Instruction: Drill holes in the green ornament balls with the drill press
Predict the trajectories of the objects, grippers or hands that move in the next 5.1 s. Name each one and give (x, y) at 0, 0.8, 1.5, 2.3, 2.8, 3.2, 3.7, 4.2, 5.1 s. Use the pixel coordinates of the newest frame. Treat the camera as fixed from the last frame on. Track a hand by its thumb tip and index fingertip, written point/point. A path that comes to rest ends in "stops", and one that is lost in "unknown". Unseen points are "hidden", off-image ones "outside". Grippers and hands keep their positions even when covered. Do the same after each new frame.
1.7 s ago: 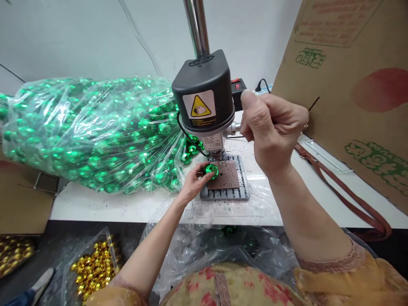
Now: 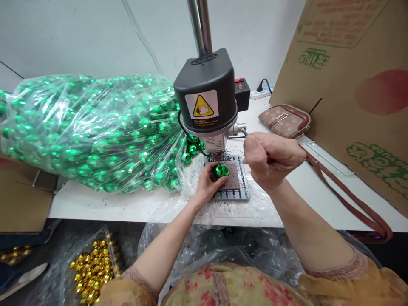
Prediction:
green ornament ball: (221, 172) (220, 171) (227, 235) stops
green ornament ball: (193, 150) (193, 150) (193, 150) (192, 149) (193, 151) (210, 169) (219, 168) (220, 168) (223, 171)
left hand: (227, 175)/(220, 164) (228, 174)/(219, 164) (227, 225)/(230, 214) (200, 153)/(201, 150) (198, 153)/(195, 147) (208, 166)/(208, 157) (220, 169)/(215, 159) (223, 174)/(217, 161) (227, 176)/(219, 164)
right hand: (244, 136)/(256, 167) (245, 125)/(255, 160) (244, 86)/(249, 132) (247, 90)/(247, 135) (247, 92)/(249, 138) (249, 93)/(248, 140) (248, 93)/(249, 139) (250, 94)/(251, 142) (239, 50)/(242, 103)

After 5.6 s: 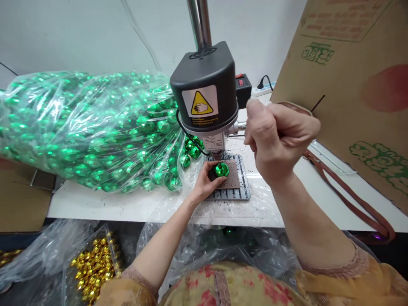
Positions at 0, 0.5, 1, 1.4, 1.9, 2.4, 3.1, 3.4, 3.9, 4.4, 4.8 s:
drill press feed lever: (244, 126) (243, 129) (244, 132) (244, 134) (242, 127) (241, 130) (244, 127) (243, 129) (245, 129) stops
green ornament ball: (221, 171) (222, 171) (221, 171) (222, 171) (220, 186) hidden hidden hidden hidden hidden hidden
green ornament ball: (194, 152) (194, 152) (194, 152) (194, 152) (194, 152) (194, 152) (187, 153) (201, 168) (215, 173) (225, 172) (224, 172)
left hand: (227, 177)/(219, 164) (228, 177)/(219, 165) (228, 178)/(219, 166) (227, 178)/(219, 165) (227, 192)/(215, 179) (227, 230)/(233, 222) (193, 157)/(186, 147) (193, 162)/(199, 157) (218, 174)/(212, 163) (226, 175)/(219, 162) (226, 176)/(219, 162)
right hand: (247, 103)/(250, 148) (251, 128)/(255, 163) (242, 142)/(255, 170) (243, 153)/(261, 178) (242, 66)/(246, 117) (244, 72)/(250, 121) (250, 71)/(250, 124) (247, 72)/(250, 124) (243, 79)/(252, 127) (245, 77)/(253, 127) (252, 101)/(251, 148)

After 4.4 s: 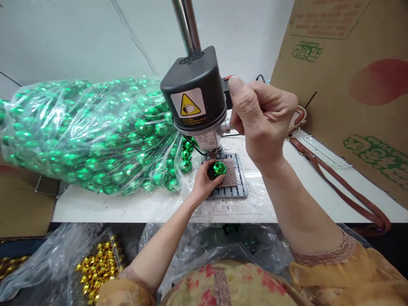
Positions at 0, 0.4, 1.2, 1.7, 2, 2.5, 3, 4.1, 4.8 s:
green ornament ball: (218, 169) (217, 170) (213, 170) (213, 170) (209, 178) hidden hidden hidden hidden
green ornament ball: (186, 166) (186, 166) (186, 166) (186, 166) (186, 166) (186, 166) (189, 165) (213, 168) (216, 167)
left hand: (224, 174)/(216, 161) (223, 174)/(216, 161) (224, 175)/(217, 162) (225, 175)/(217, 163) (221, 181)/(211, 171) (226, 219)/(227, 205) (195, 173)/(193, 161) (219, 172)/(215, 161) (223, 172)/(216, 161)
right hand: (225, 79)/(238, 124) (231, 100)/(237, 144) (234, 138)/(247, 164) (232, 145)/(248, 169) (227, 81)/(235, 128) (230, 84)/(235, 129) (226, 89)/(236, 133) (230, 89)/(237, 136) (214, 44)/(229, 94)

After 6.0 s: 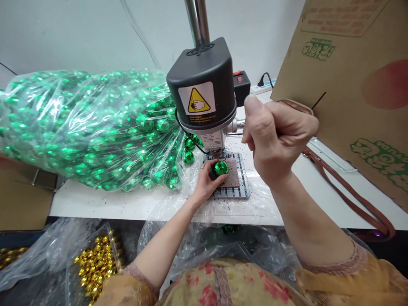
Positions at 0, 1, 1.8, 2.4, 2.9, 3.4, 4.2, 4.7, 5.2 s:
green ornament ball: (221, 169) (215, 167) (212, 170) hidden hidden hidden hidden hidden hidden
green ornament ball: (189, 157) (189, 157) (189, 157) (189, 157) (189, 155) (209, 169) (221, 170) stops
left hand: (226, 174)/(219, 160) (226, 174)/(220, 162) (224, 173)/(213, 162) (214, 200)/(218, 191) (197, 157)/(192, 148) (214, 171)/(209, 162) (226, 175)/(219, 161) stops
right hand: (243, 102)/(248, 147) (244, 138)/(255, 165) (238, 70)/(245, 123) (242, 60)/(243, 114) (247, 68)/(246, 120) (248, 64)/(247, 122) (242, 73)/(247, 122) (248, 115)/(246, 155) (247, 131)/(254, 162)

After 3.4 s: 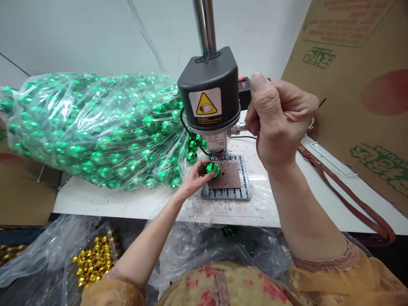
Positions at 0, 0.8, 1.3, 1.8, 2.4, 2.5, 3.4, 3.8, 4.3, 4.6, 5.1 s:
green ornament ball: (212, 169) (223, 170) (223, 170) (222, 169) (221, 170) (221, 169) (233, 243) hidden hidden hidden hidden
green ornament ball: (192, 156) (192, 156) (192, 156) (192, 156) (192, 156) (192, 156) (192, 156) (190, 155) (203, 165) (211, 166) (220, 167)
left hand: (216, 172)/(211, 163) (228, 176)/(221, 163) (228, 177)/(221, 163) (228, 176)/(221, 163) (228, 176)/(221, 163) (228, 177)/(221, 163) (244, 260)/(242, 235) (193, 162)/(198, 152) (204, 160)/(201, 154) (212, 163)/(205, 161) (225, 170)/(216, 161)
right hand: (253, 73)/(250, 124) (247, 80)/(251, 124) (252, 118)/(249, 154) (250, 132)/(257, 161) (245, 144)/(257, 169) (244, 149)/(257, 172) (250, 73)/(252, 122) (252, 78)/(251, 126) (253, 77)/(254, 127) (249, 80)/(252, 129) (249, 82)/(251, 129)

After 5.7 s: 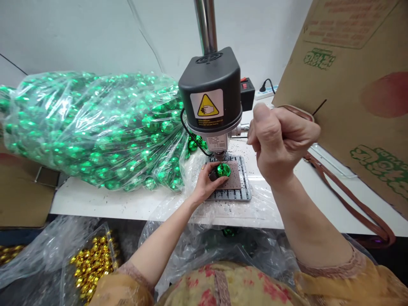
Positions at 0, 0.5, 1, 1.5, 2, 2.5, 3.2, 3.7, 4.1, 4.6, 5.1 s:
green ornament ball: (222, 171) (223, 171) (223, 172) (223, 171) (235, 247) hidden hidden hidden hidden hidden hidden
green ornament ball: (193, 146) (193, 146) (193, 146) (193, 146) (193, 146) (193, 146) (192, 147) (212, 167) (219, 169) (224, 171) (223, 171)
left hand: (227, 176)/(221, 164) (228, 176)/(222, 164) (228, 176)/(221, 164) (228, 177)/(221, 164) (244, 263)/(240, 237) (213, 207)/(219, 212) (197, 145)/(196, 143) (215, 168)/(212, 159) (224, 175)/(219, 160) (228, 178)/(223, 163) (228, 178)/(221, 163)
right hand: (255, 107)/(251, 146) (257, 132)/(258, 164) (247, 144)/(256, 169) (248, 146)/(258, 172) (256, 83)/(254, 128) (258, 89)/(252, 132) (254, 96)/(252, 139) (254, 97)/(253, 140) (254, 97)/(254, 139) (252, 99)/(255, 141) (256, 124)/(254, 158)

